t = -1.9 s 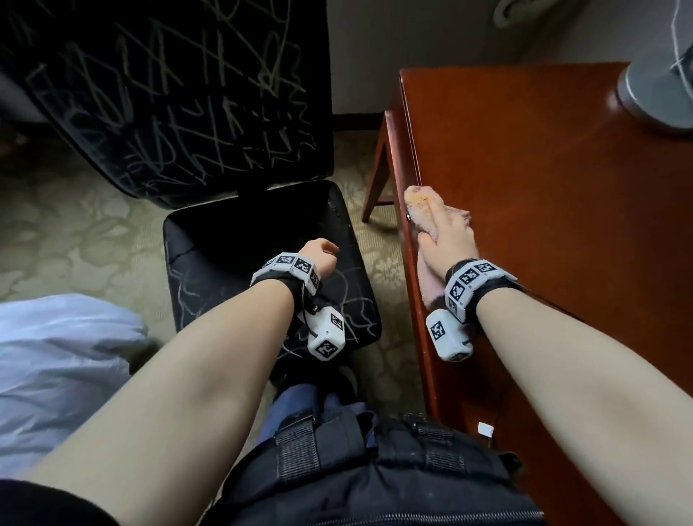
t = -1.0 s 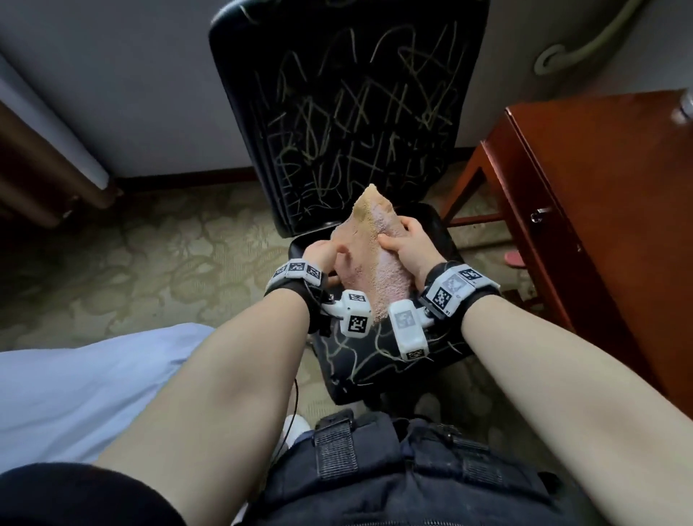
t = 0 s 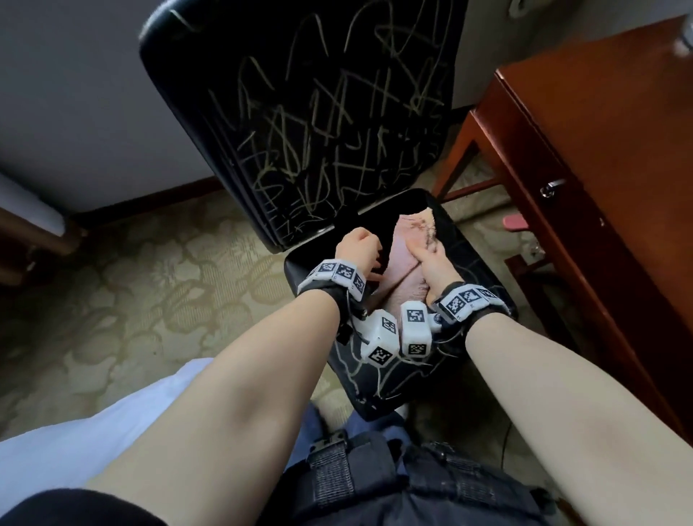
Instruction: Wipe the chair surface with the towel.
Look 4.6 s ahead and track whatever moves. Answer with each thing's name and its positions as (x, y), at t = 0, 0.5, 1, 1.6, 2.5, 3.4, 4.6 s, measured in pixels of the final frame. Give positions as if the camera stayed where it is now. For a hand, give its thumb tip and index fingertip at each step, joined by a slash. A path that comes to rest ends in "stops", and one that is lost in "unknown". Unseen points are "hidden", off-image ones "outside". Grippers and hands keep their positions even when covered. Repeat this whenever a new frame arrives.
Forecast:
pink towel: (407, 262) (378, 283) (341, 347) (315, 284) (301, 276) (321, 257) (335, 382)
black swivel chair with scribble marks: (395, 291) (395, 291) (395, 291) (396, 286) (408, 292) (406, 307) (401, 287)
left hand: (376, 249)/(384, 251) (343, 299)/(351, 300) (303, 347)/(298, 347) (276, 265)/(281, 254) (285, 265)/(300, 249) (291, 247)/(304, 229) (313, 303)/(315, 311)
right hand: (400, 238)/(416, 236) (380, 262)/(403, 265) (341, 332)/(369, 333) (306, 264)/(317, 249) (299, 250)/(305, 244) (318, 241)/(322, 232) (343, 369)/(347, 366)

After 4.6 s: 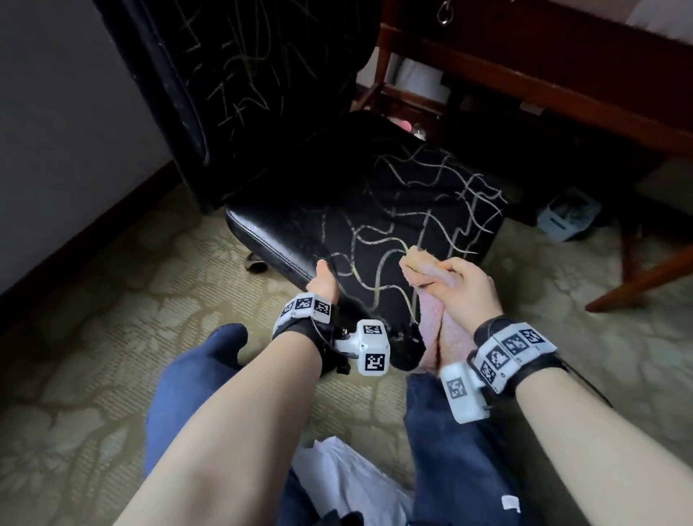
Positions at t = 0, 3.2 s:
pink towel: (431, 306) (377, 306)
left hand: (322, 259)/(322, 280) (296, 257)/(308, 279)
right hand: (429, 283)/(429, 277) (396, 319)/(380, 287)

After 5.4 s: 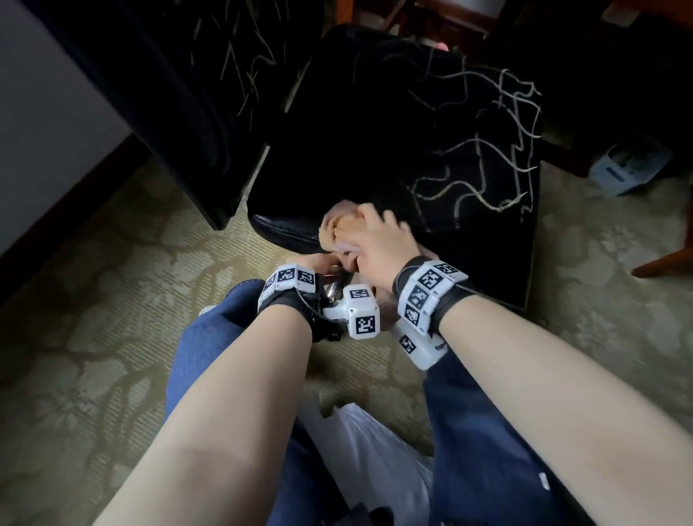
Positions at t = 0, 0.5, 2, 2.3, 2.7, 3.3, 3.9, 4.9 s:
pink towel: (346, 244) (487, 274) (402, 291) (463, 282) (414, 316) (394, 264) (433, 285) (435, 255)
black swivel chair with scribble marks: (406, 157) (400, 158) (408, 160) (413, 161) (412, 159) (410, 169) (409, 174) (405, 175)
left hand: (340, 258)/(343, 269) (343, 246)/(327, 268) (349, 235)/(346, 214) (392, 238)/(334, 213) (357, 237)/(315, 190) (357, 234)/(348, 211) (357, 235)/(347, 210) (349, 236)/(344, 212)
right hand: (360, 253)/(335, 234) (503, 248)/(511, 238) (408, 281)/(389, 264) (485, 262)/(482, 242) (423, 302)/(395, 277) (387, 298)/(386, 280) (434, 299)/(429, 271) (437, 240)/(429, 228)

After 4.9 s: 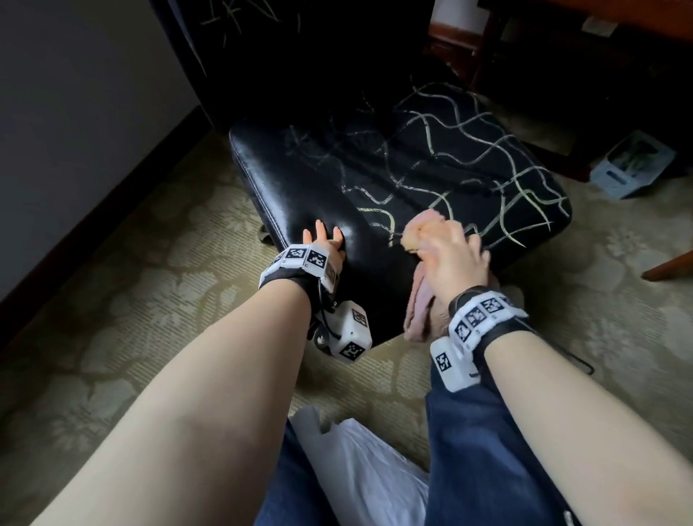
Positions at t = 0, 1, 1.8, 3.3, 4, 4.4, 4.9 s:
pink towel: (422, 266) (379, 262) (377, 257) (395, 201) (345, 222) (377, 194) (393, 195)
left hand: (338, 251)/(334, 228) (331, 251)/(328, 230) (335, 255)/(332, 231) (295, 200)/(280, 184) (298, 208)/(292, 181) stops
right hand: (423, 251)/(416, 240) (371, 251)/(353, 238) (364, 236)/(356, 223) (391, 179)/(393, 172) (335, 206)/(324, 193) (370, 179)/(370, 161) (387, 184)/(394, 160)

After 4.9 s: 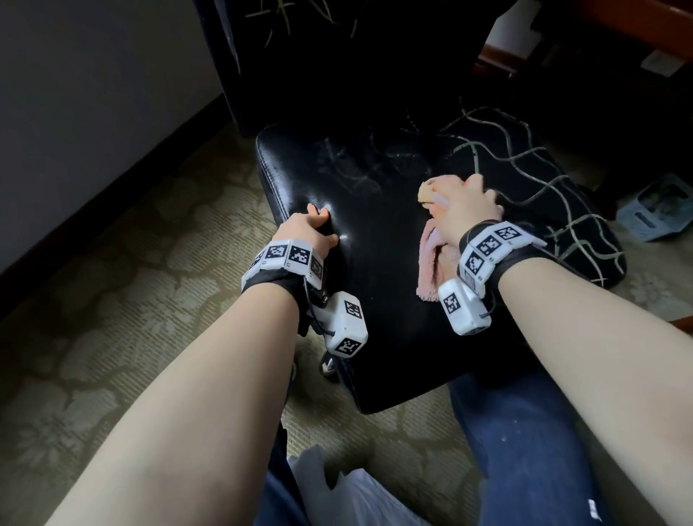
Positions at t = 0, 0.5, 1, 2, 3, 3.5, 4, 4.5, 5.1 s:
pink towel: (435, 230) (363, 230) (423, 198) (360, 207) (408, 162) (394, 137) (322, 176) (437, 272) (494, 341)
black swivel chair with scribble marks: (431, 228) (426, 225) (427, 227) (425, 226) (423, 222) (415, 214) (424, 226) stops
left hand: (331, 230)/(324, 201) (337, 229)/(324, 203) (333, 227)/(327, 207) (331, 212)/(300, 174) (315, 194)/(295, 166) (318, 190)/(292, 161) (316, 195)/(288, 158) (364, 233)/(347, 202) (455, 351)/(433, 264)
right hand: (431, 218)/(440, 191) (348, 209)/(337, 198) (421, 171)/(420, 158) (340, 185)/(333, 171) (412, 130)/(426, 129) (388, 103)/(397, 105) (302, 154)/(296, 144) (427, 246)/(420, 236) (485, 324)/(483, 300)

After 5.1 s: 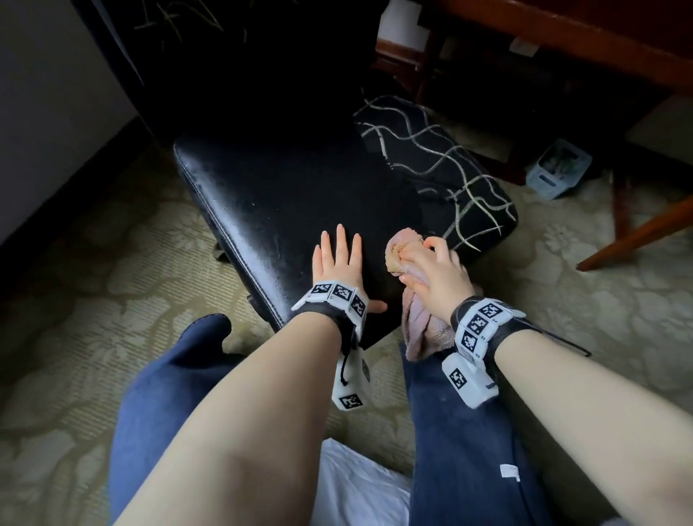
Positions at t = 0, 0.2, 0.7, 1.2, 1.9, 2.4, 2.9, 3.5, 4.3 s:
pink towel: (415, 291) (411, 291) (395, 299) (420, 294) (438, 269) (431, 260) (425, 296) (463, 291) (454, 259)
black swivel chair with scribble marks: (341, 206) (341, 206) (354, 207) (358, 203) stops
left hand: (385, 306)/(354, 234) (376, 305)/(353, 234) (355, 306)/(335, 238) (383, 256)/(368, 223) (382, 255)/(369, 224) (380, 255)/(370, 226) (380, 254)/(369, 225) (383, 253)/(369, 227) (426, 267)/(382, 208)
right hand: (405, 277)/(401, 258) (402, 278)/(399, 262) (387, 284)/(381, 266) (430, 291)/(407, 264) (438, 257)/(435, 237) (436, 247)/(427, 227) (429, 303)/(422, 278) (462, 280)/(473, 265) (465, 258)/(450, 233)

